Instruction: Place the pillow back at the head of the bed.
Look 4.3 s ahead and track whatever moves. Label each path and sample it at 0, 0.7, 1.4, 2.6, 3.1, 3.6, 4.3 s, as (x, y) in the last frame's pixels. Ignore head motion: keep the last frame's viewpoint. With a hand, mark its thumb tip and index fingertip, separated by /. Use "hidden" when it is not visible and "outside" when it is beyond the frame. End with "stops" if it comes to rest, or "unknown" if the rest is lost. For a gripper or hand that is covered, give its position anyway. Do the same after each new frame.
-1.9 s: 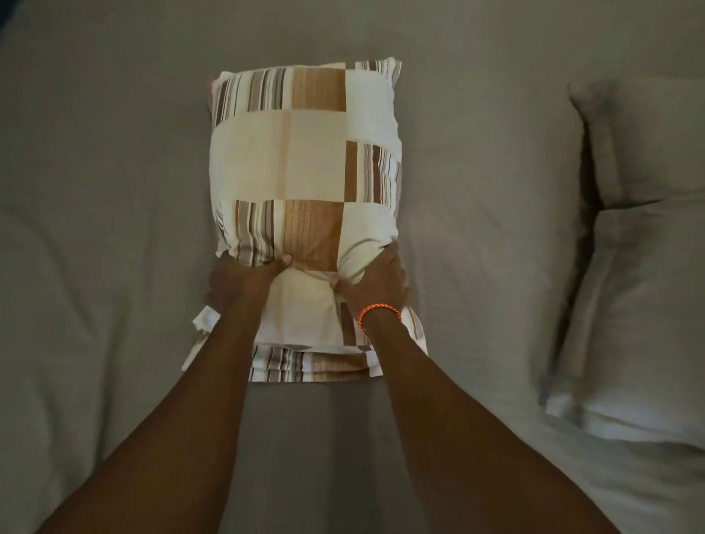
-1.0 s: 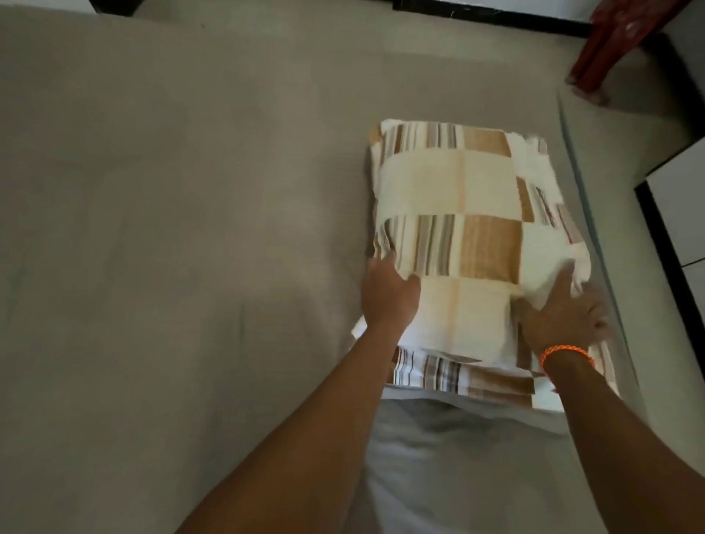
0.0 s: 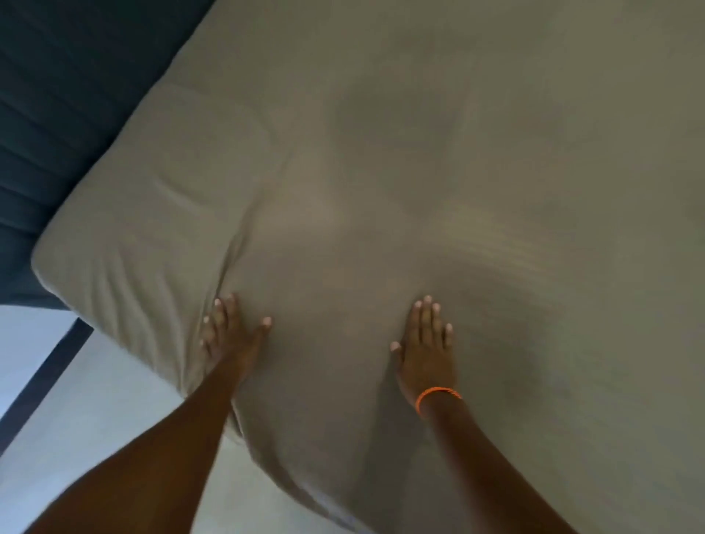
grey-beige bed sheet: (408, 242) (276, 237) (193, 255) (80, 223) (124, 234) (104, 249) (98, 271)
left hand: (269, 318)/(228, 296) (207, 327)/(160, 286) (111, 294)/(109, 287) (7, 275)/(16, 281) (45, 271)/(64, 276) (33, 251)/(63, 248) (39, 290)/(52, 296)
right hand: (397, 345)/(419, 310) (200, 366)/(206, 332) (140, 331)/(155, 321) (35, 288)/(42, 287) (37, 296)/(43, 280) (65, 340)/(87, 316) (72, 357)/(79, 345)

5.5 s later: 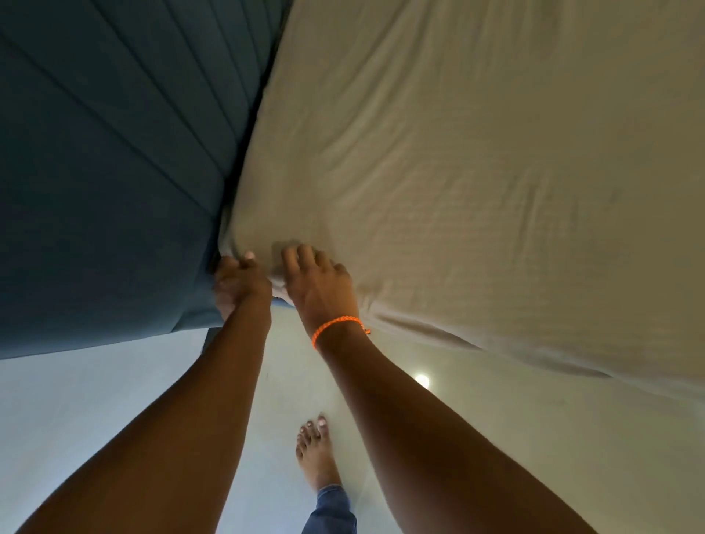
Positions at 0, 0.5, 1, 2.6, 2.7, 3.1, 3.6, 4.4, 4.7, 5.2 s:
grey-beige bed sheet: (479, 176) (482, 169) (537, 215) (530, 125) stops
left hand: (241, 250)/(237, 264) (225, 263)/(231, 266) (304, 289)/(316, 288) (568, 370)/(575, 363) (651, 381)/(661, 379) outside outside outside outside outside
right hand: (297, 286)/(293, 258) (264, 271)/(261, 262) (395, 285)/(390, 277) unknown

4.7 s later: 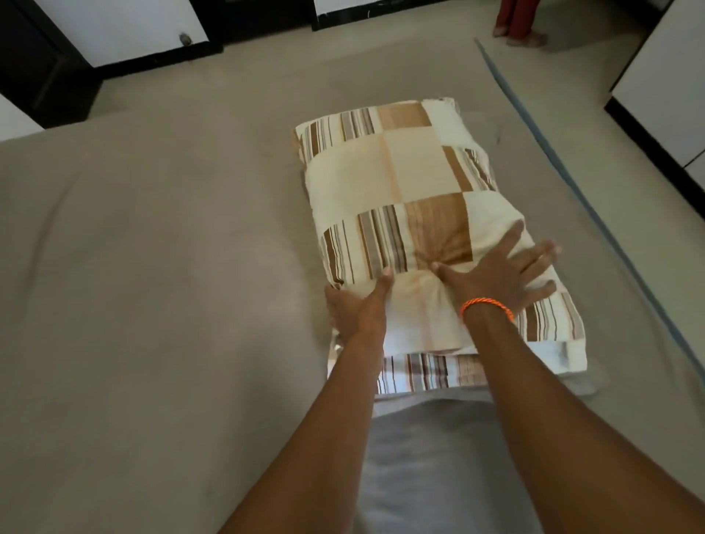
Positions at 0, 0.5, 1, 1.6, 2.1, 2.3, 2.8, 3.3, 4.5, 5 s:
brown and cream patchwork pillow: (424, 237) (348, 264) (68, 336) outside outside stops
plain grey pillow: (452, 396) (452, 396) (452, 396) (452, 396) (452, 396) (452, 396) (452, 396) (446, 258) (124, 341) outside
left hand: (393, 265)/(341, 282) (275, 307)/(264, 288) outside outside outside outside (196, 315)/(208, 311) (419, 306)/(371, 270) outside outside
right hand: (433, 265)/(522, 229) (345, 292)/(367, 288) outside outside outside outside (222, 312)/(211, 306) (447, 294)/(486, 262) (41, 384)/(71, 380) outside

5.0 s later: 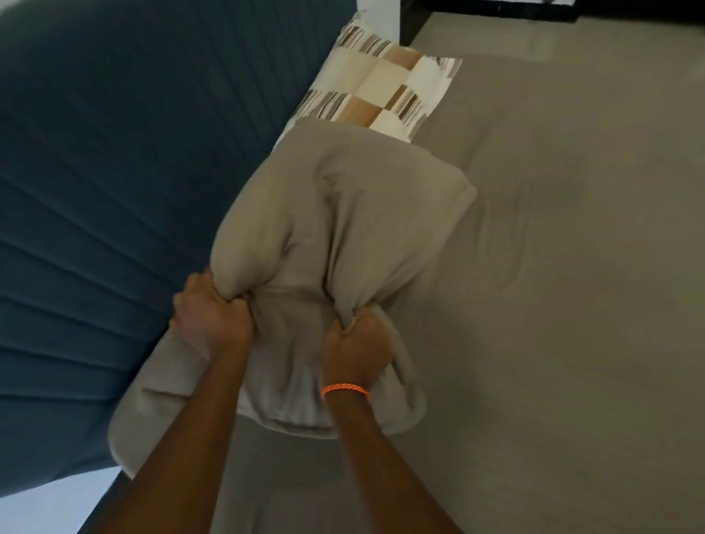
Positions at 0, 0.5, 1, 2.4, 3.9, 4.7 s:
plain grey pillow: (308, 281) (263, 302) (263, 302) hidden hidden hidden
grey-beige bed sheet: (540, 275) (540, 275) (540, 275) outside outside outside
left hand: (225, 304)/(219, 289) (299, 361)/(289, 342) (522, 444)/(516, 426) outside outside outside
right hand: (337, 314)/(348, 322) (338, 368)/(338, 365) (551, 438)/(543, 429) outside outside outside

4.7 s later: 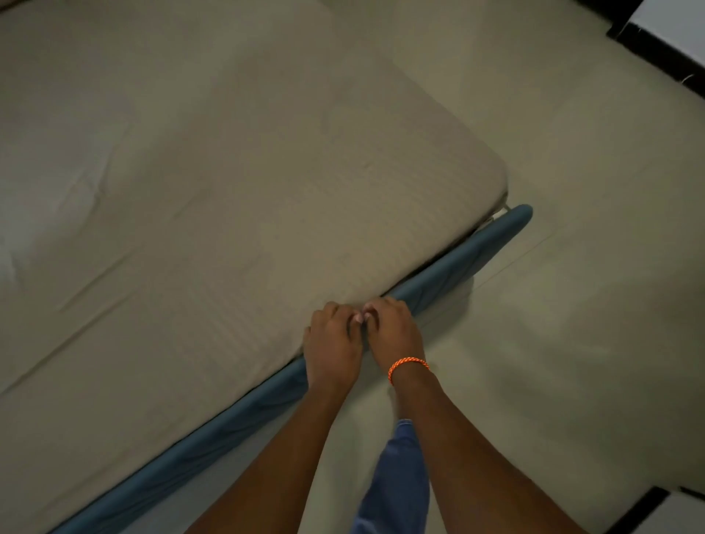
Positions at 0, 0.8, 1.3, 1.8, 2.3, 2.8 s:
grey-beige bed sheet: (209, 209) (305, 135) (356, 106) (382, 75) (360, 99) (341, 119)
left hand: (355, 316)/(358, 321) (460, 184)/(435, 171) (443, 187)/(448, 181) (469, 182)/(475, 183) (494, 190)/(498, 190) (514, 225)/(510, 206)
right hand: (368, 315)/(366, 316) (468, 171)/(508, 147) (495, 144)/(498, 152) (518, 151)/(525, 160) (505, 170)/(512, 181) (504, 192)/(512, 199)

